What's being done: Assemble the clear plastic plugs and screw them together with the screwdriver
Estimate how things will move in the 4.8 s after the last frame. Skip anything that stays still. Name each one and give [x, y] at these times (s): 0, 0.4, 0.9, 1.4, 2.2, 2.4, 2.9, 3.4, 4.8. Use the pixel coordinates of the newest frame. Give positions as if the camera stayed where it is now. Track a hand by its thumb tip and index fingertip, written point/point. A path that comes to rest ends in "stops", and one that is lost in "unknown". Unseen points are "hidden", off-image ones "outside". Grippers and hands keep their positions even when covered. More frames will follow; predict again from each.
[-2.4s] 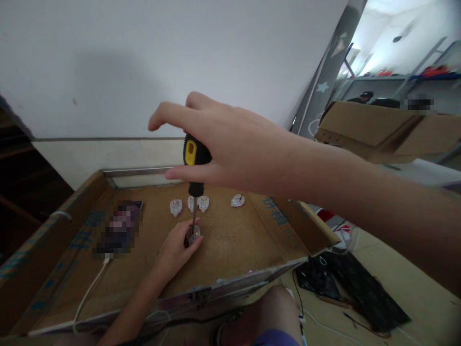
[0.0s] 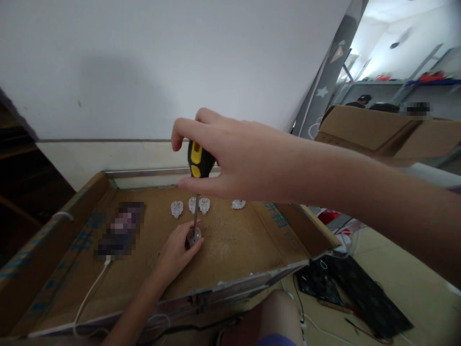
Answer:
black and yellow screwdriver: [199, 176] [199, 180] [206, 172] [204, 180] [199, 180] [198, 181] [199, 182] [197, 185] [220, 160]
left hand: [200, 239]/[200, 223] [200, 238]/[200, 222] [196, 235]/[195, 221] [199, 239]/[197, 221] [199, 239]/[197, 221] [199, 239]/[197, 221] [199, 239]/[197, 221] [200, 239]/[197, 223] [184, 228]/[185, 219]
right hand: [191, 177]/[175, 151] [195, 171]/[172, 158] [201, 154]/[176, 134] [202, 170]/[176, 149] [197, 172]/[172, 157] [199, 172]/[172, 159] [199, 173]/[174, 159] [195, 182]/[167, 169] [220, 137]/[195, 112]

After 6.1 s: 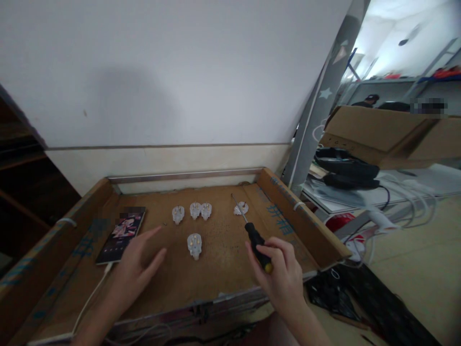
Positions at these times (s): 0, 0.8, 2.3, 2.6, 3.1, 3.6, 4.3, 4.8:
clear plastic plug cover: [194, 243] [197, 237] [212, 213] [210, 212] [209, 213] [211, 211] stops
smartphone with charging cable: [122, 235] [122, 235] hidden [130, 229] [131, 227] [125, 234] stops
left hand: [160, 250]/[158, 229] [192, 256]/[197, 225] unknown
right hand: [252, 246]/[257, 249] [198, 247]/[196, 234] [214, 216]/[212, 208] [214, 215]/[212, 208] [215, 213]/[210, 207] [217, 212]/[212, 205] stops

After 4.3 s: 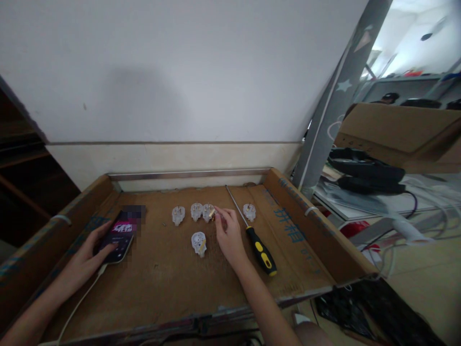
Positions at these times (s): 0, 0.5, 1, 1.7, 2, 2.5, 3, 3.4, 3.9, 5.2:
clear plastic plug cover: [213, 213] [214, 212] [213, 213] [208, 216] [207, 218] [208, 216] [207, 216] [208, 215] [209, 215] [216, 235]
brass plug pin with fuse: [212, 213] [213, 212] [212, 213] [207, 218] [206, 218] [206, 217] [205, 217] [205, 217] [205, 216] [200, 222]
left hand: [114, 239]/[111, 224] [113, 232]/[104, 216] [165, 236]/[170, 228] [197, 222]/[200, 212] [202, 225]/[202, 224] [202, 224]/[203, 223] [201, 222]/[201, 223] [202, 220]/[202, 217] [202, 220]/[202, 221] [194, 220]/[195, 219]
right hand: [218, 215]/[213, 208] [220, 214]/[215, 207] [220, 214]/[217, 210] [214, 216]/[211, 214] [210, 220]/[208, 219] [213, 216]/[213, 216] [210, 218]/[210, 218] [209, 218]/[212, 220] [213, 216]/[214, 216] [222, 215]/[223, 212]

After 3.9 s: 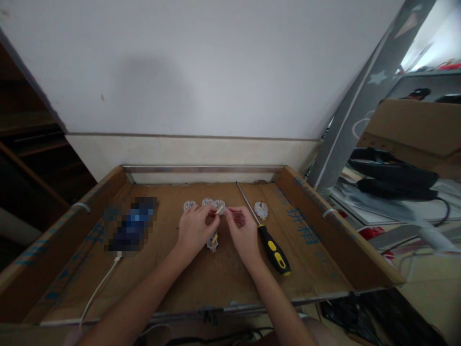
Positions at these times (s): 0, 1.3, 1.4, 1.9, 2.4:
clear plastic plug cover: [223, 210] [229, 231] [227, 240] [229, 239] [228, 211]
left hand: [216, 215]/[215, 216] [208, 215]/[208, 214] [208, 217]/[209, 215] [206, 214]/[207, 213] [205, 212]/[206, 209]
right hand: [227, 212]/[228, 212] [236, 212]/[237, 208] [230, 217]/[231, 211] [233, 235]/[229, 227] [229, 213]/[230, 212]

